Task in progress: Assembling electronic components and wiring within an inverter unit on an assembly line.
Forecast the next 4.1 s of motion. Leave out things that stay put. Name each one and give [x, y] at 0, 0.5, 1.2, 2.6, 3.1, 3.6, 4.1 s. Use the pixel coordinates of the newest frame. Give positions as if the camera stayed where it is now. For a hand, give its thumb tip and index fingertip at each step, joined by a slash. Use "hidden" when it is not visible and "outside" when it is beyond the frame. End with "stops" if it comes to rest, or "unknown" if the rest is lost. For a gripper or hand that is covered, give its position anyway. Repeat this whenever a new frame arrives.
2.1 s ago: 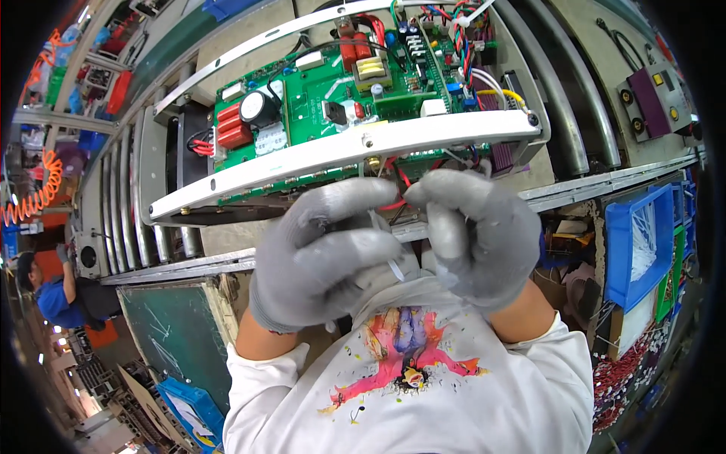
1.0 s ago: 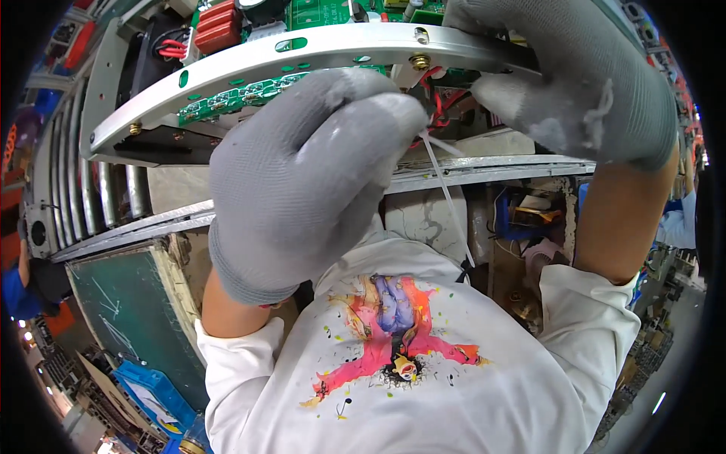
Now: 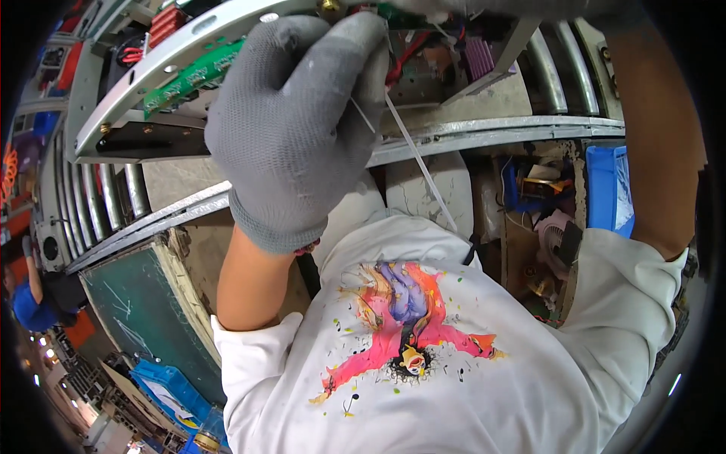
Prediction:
white cable tie: [363, 116] [312, 151] hidden [315, 148] [367, 121] [379, 94] [375, 88]
left hand: [368, 53]/[372, 25] [339, 108]/[347, 56] [380, 70]/[391, 26] [326, 83]/[314, 72] [342, 118]/[340, 83] [336, 111]/[337, 92] [342, 113]/[346, 83]
right hand: outside [441, 11]/outside [428, 20]/[405, 14] [401, 2]/outside [379, 91]/[371, 47] [393, 101]/[388, 64] [381, 109]/[375, 73]

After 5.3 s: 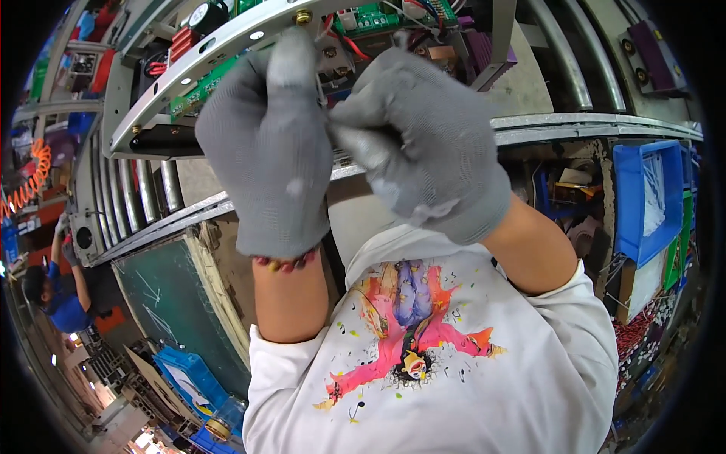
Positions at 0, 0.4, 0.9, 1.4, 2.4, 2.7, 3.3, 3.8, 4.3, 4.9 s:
white cable tie: [323, 102] [322, 93] [297, 89] stops
red and black wire bundle: [357, 54] [357, 54] [357, 54] [357, 54] [357, 54] [357, 54] [357, 54] [357, 54] [380, 86] [394, 81]
left hand: [306, 35]/[321, 68] [301, 33]/[316, 62] [220, 74]/[168, 40] [271, 94]/[222, 67] [357, 70]/[309, 33] [307, 85]/[283, 44] [314, 24]/outside [307, 152]/[266, 111] [380, 120]/[362, 92] [397, 105]/[381, 77]
right hand: [347, 123]/[353, 112] [339, 148]/[349, 131] [420, 118]/[424, 82] [375, 109]/[349, 59] [400, 67]/[356, 26] [425, 75]/[369, 35] [353, 42]/[358, 18] [398, 109]/[402, 86] [391, 91]/[388, 79] [376, 104]/[384, 76]

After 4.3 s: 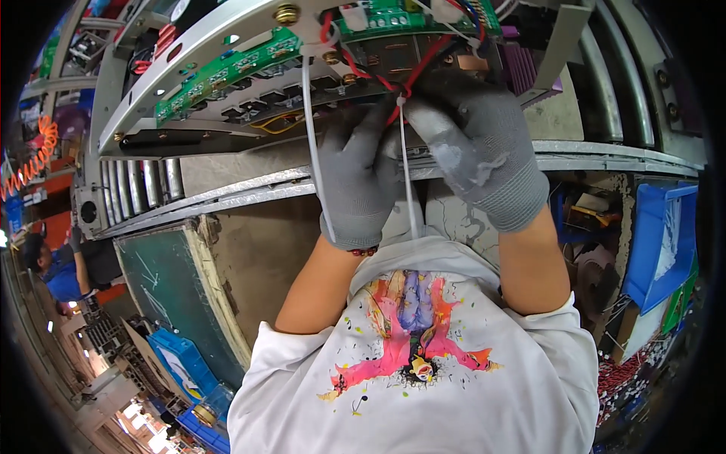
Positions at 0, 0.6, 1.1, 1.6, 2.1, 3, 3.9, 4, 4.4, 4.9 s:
white cable tie: hidden hidden hidden hidden hidden hidden hidden hidden [669, 289] [446, 155]
red and black wire bundle: [399, 96] [419, 96] [465, 75] [475, 70] [446, 82] [437, 53] [371, 47] [369, 48] [337, 50] [393, 71]
left hand: [396, 131]/[378, 97] [416, 118]/[401, 84] [423, 125]/[420, 107] [442, 127]/[444, 97] [435, 111]/[426, 95] [432, 102]/[412, 83] [383, 96]/[349, 86] [383, 95]/[345, 86] [359, 90]/[326, 85] [396, 116]/[369, 97]
right hand: [411, 105]/[410, 88] [392, 118]/[405, 85] [434, 86]/[450, 63] [487, 81]/[495, 68] [655, 216]/[655, 189] unknown

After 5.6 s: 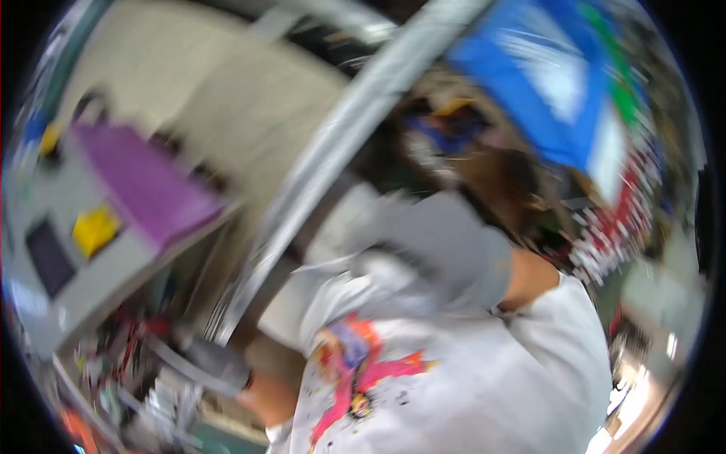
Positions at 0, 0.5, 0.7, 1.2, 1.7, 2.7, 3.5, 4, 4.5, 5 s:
red and black wire bundle: [141, 291] [133, 298] [134, 294] [141, 278] [165, 277] [154, 323] [156, 322] [154, 320] [154, 324] [161, 321]
left hand: [177, 324]/[147, 325] [169, 306]/[152, 304] [170, 301]/[152, 298] [174, 289]/[158, 285] [188, 298]/[171, 293] [183, 323]/[165, 320] [183, 326]/[161, 329] [182, 320]/[157, 328] [182, 337]/[149, 344] [161, 320]/[148, 319]
right hand: [374, 253]/[363, 237] [634, 100]/[637, 98] [609, 76]/[611, 70] [615, 55]/[613, 54] [440, 252]/[431, 223] [178, 294]/[171, 290] [188, 282]/[187, 280] [175, 293]/[169, 288] [174, 299]/[167, 293] [180, 294]/[169, 285]

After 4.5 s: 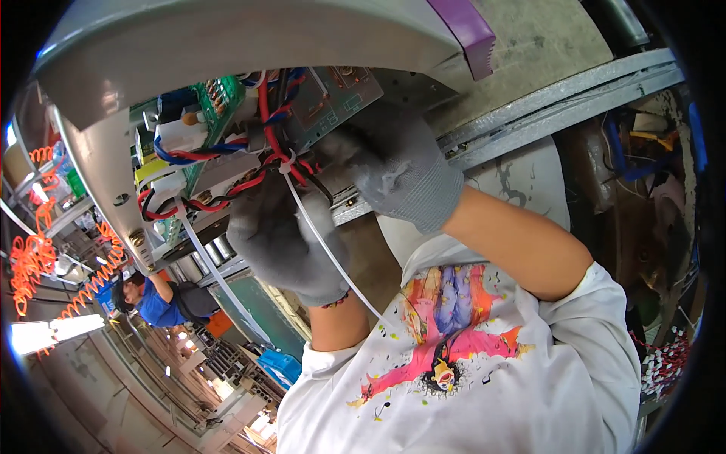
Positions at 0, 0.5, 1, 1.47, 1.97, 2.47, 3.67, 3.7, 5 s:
white cable tie: hidden hidden hidden hidden [315, 203] [291, 172] [297, 184] [296, 182] [298, 199]
red and black wire bundle: [286, 162] [295, 164] [292, 159] [280, 178] [280, 167] stops
left hand: [314, 193]/[260, 183] [292, 163]/[276, 155] [294, 156]/[283, 154] [274, 189]/[261, 186] [354, 235]/[344, 221] [284, 209]/[302, 184] [307, 202]/[277, 163] [306, 200]/[279, 164] [327, 188]/[328, 181]
right hand: [326, 146]/[317, 137] [335, 145]/[324, 129] [335, 145]/[325, 132] [320, 167]/[307, 152] [334, 170]/[328, 153] [342, 182]/[324, 180] [328, 206]/[327, 175] [327, 206]/[326, 177] [351, 193]/[331, 177]

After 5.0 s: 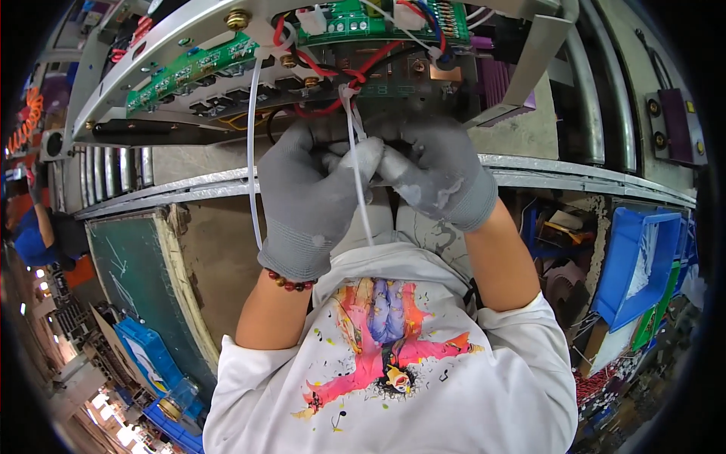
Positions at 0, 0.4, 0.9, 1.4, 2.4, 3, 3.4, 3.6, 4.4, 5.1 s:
white cable tie: [358, 127] [354, 116] [351, 109] [352, 103] hidden [379, 153] stops
red and black wire bundle: [343, 95] [343, 95] [354, 98] [356, 94] [365, 88] [393, 84] [368, 88] stops
left hand: [370, 137]/[357, 134] [361, 131]/[356, 130] [351, 112]/[352, 133] [346, 111]/[362, 122] [349, 136]/[348, 95] [367, 131]/[332, 101] [332, 161]/[288, 120] [321, 143]/[295, 117] [313, 106]/[298, 106] [308, 102]/[273, 117]
right hand: [377, 154]/[363, 133] [399, 168]/[369, 154] [371, 188]/[365, 181] [362, 144]/[371, 137] [364, 201]/[361, 181] [403, 109]/[405, 102] [367, 156]/[394, 131] [351, 133]/[372, 108] [359, 113]/[371, 91] [368, 130]/[384, 100]

